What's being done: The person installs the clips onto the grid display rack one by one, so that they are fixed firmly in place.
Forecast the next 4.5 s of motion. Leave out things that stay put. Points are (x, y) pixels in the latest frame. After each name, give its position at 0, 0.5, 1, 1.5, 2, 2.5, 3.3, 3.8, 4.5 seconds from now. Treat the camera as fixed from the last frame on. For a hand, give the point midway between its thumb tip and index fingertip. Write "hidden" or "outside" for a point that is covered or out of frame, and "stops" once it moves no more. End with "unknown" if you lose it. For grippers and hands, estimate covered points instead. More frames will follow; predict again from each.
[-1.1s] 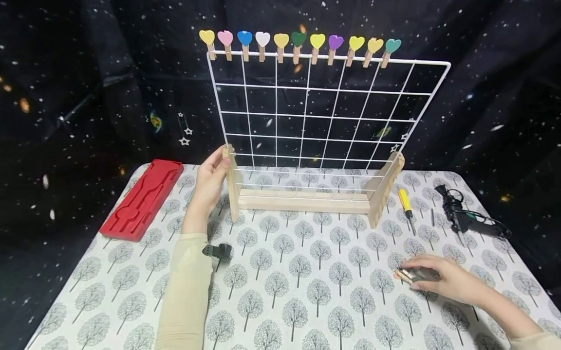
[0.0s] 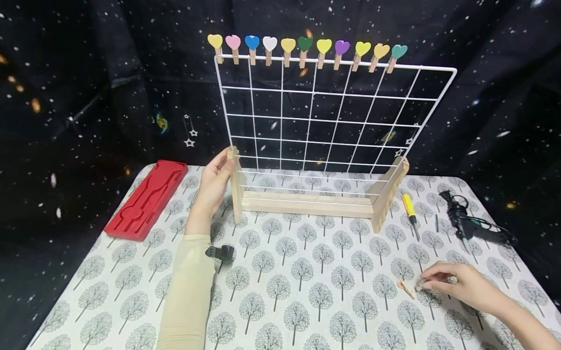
dark green heart clip: (422, 283) (418, 276) (422, 142) (420, 54) (412, 61) stops
right hand: (416, 279) (410, 268) (421, 141) (420, 51) (408, 58) (431, 75) (403, 273) (393, 286) (393, 282)

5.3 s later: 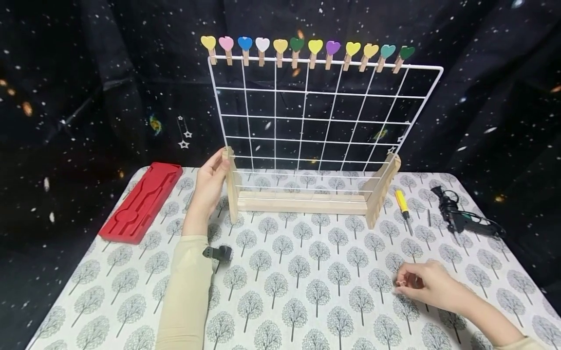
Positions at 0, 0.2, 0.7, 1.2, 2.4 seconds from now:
orange-red heart clip: (400, 285) (399, 281) (396, 276) (404, 228) (419, 63)
right hand: (392, 285) (389, 281) (388, 274) (398, 228) (418, 56)

